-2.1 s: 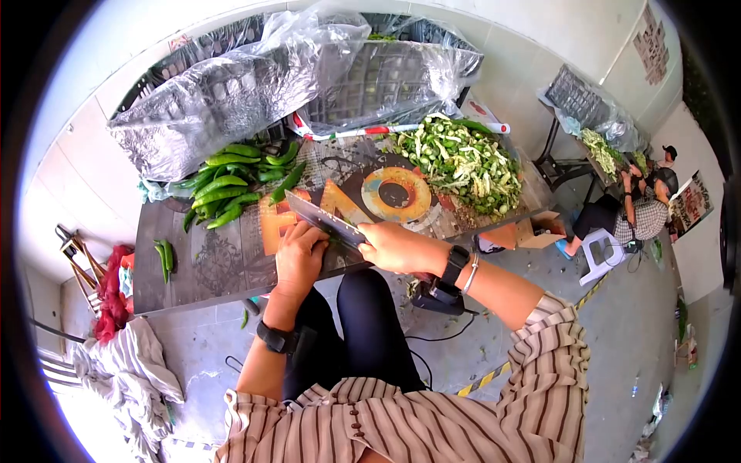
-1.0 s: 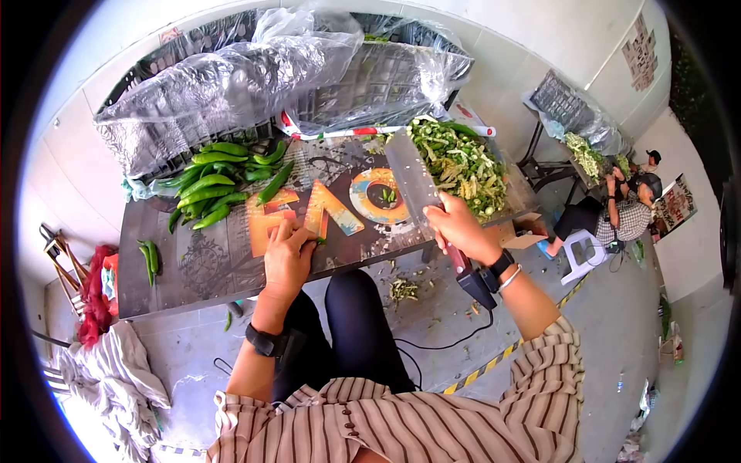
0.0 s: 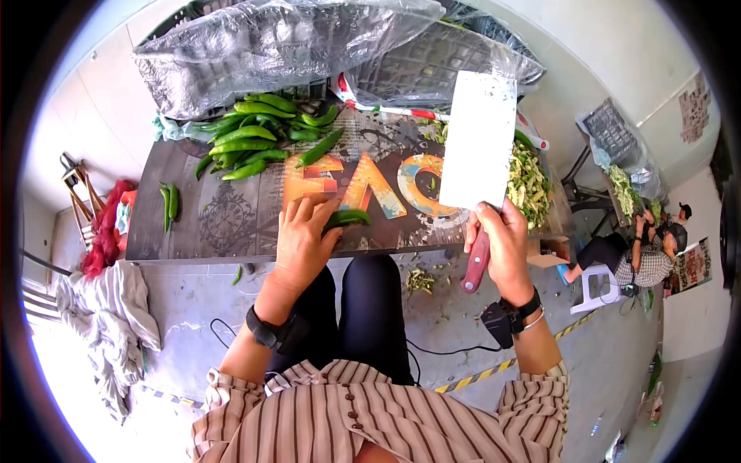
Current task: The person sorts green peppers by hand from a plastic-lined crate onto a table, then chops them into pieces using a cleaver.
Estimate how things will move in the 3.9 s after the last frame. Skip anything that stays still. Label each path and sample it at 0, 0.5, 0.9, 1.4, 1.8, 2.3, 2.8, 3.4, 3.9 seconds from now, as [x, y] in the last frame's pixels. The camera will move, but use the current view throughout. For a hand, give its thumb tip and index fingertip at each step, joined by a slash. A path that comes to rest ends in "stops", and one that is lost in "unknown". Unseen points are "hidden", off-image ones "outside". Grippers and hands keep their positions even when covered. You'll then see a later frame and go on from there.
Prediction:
steel cleaver with reddish handle: [478, 156] [376, 191] [357, 190] [339, 194] [340, 191] [353, 192] [351, 194] [350, 173] [350, 191]
left hand: [336, 230]/[336, 202] [335, 227]/[338, 205] [342, 225]/[344, 216] stops
right hand: [481, 203]/[478, 212] [413, 226]/[418, 225] [398, 218]/[397, 209] [383, 216]/[384, 204] [379, 214]/[386, 208] [393, 217]/[398, 209] [390, 221]/[398, 215] [380, 204]/[390, 200] [384, 216]/[396, 213]

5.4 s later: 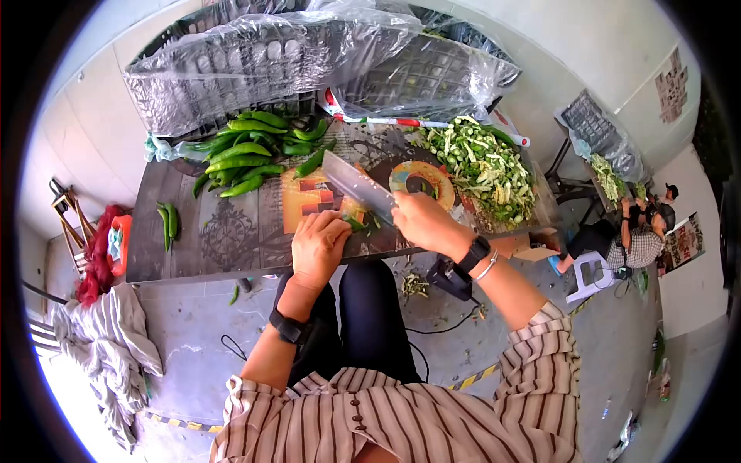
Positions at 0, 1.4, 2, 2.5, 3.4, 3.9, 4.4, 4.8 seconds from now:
steel cleaver with reddish handle: [364, 190] [357, 206] [354, 203] [393, 194] [349, 201] [345, 200] [337, 194] [333, 189]
right hand: [393, 211]/[401, 210] [388, 229]/[395, 228] [384, 228]/[391, 225] [407, 217]/[413, 222] [381, 229]/[390, 225] [378, 225]/[386, 221] [372, 222]/[379, 216] [367, 216]/[372, 211]

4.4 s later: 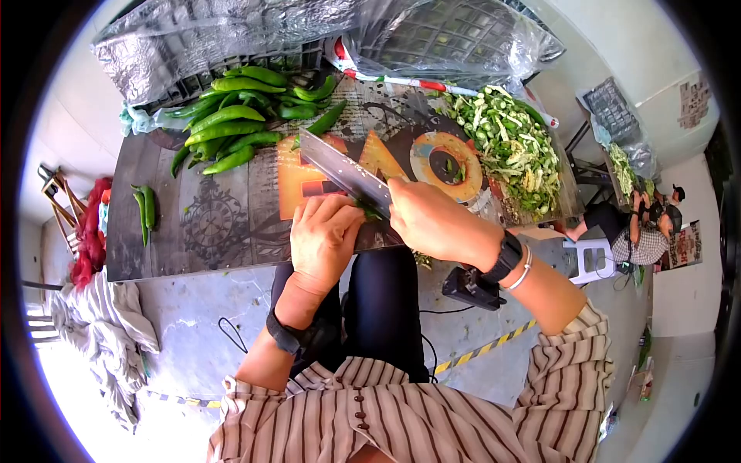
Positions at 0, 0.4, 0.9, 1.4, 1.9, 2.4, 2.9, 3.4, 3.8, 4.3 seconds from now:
steel cleaver with reddish handle: [350, 175] [346, 168] [412, 170] [368, 185] [361, 186] [353, 187] [356, 185] [355, 183] [352, 179] [345, 167]
left hand: [360, 220]/[360, 215] [359, 219]/[360, 215] [356, 219]/[357, 214] [353, 220]/[352, 215] [354, 220]/[353, 217] [347, 223]/[348, 206] [341, 219]/[338, 210] stops
right hand: [394, 212]/[402, 204] [387, 205]/[393, 197] [444, 207]/[450, 203] [411, 224]/[417, 214] [405, 222]/[412, 214] [403, 222]/[409, 214] [404, 220]/[412, 213] [397, 222]/[411, 212] [394, 216]/[403, 211] [378, 201]/[391, 198]

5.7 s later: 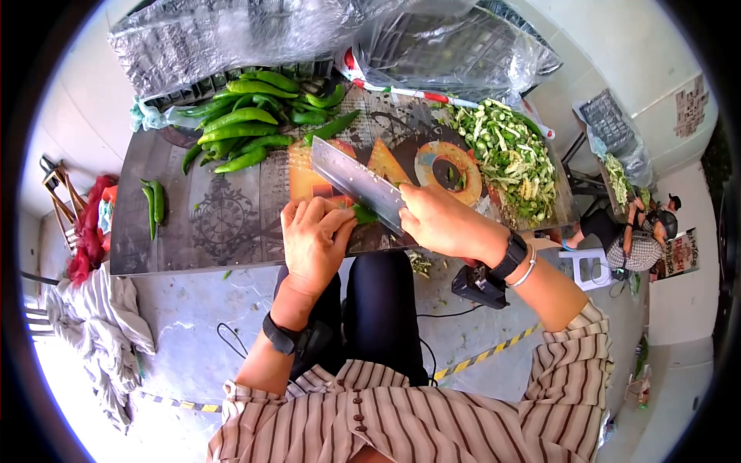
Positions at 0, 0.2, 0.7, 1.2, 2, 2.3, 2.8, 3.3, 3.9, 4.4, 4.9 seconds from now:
steel cleaver with reddish handle: [361, 188] [354, 180] [356, 181] [349, 176] [424, 168] [405, 205] [449, 186] [484, 199] [506, 179] [366, 185] [354, 191]
right hand: [403, 212]/[411, 207] [395, 210]/[405, 205] [391, 211]/[401, 206] [390, 209]/[397, 207] [445, 201]/[448, 201] [430, 234]/[429, 237] [461, 211]/[458, 212] [490, 220]/[486, 223] [501, 212]/[501, 209] [405, 222]/[411, 219] [393, 223]/[402, 220]

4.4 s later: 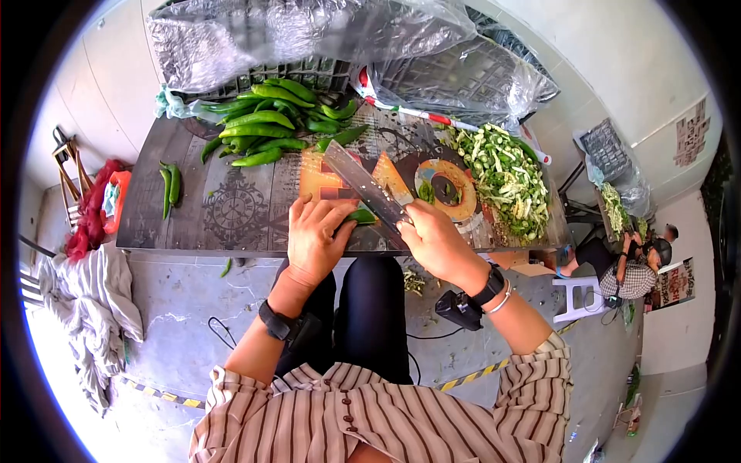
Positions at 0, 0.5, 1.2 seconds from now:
steel cleaver with reddish handle: [369, 189] [358, 194] [349, 185]
right hand: [402, 225]/[407, 223] [391, 224]/[399, 223] [379, 215]/[392, 214]

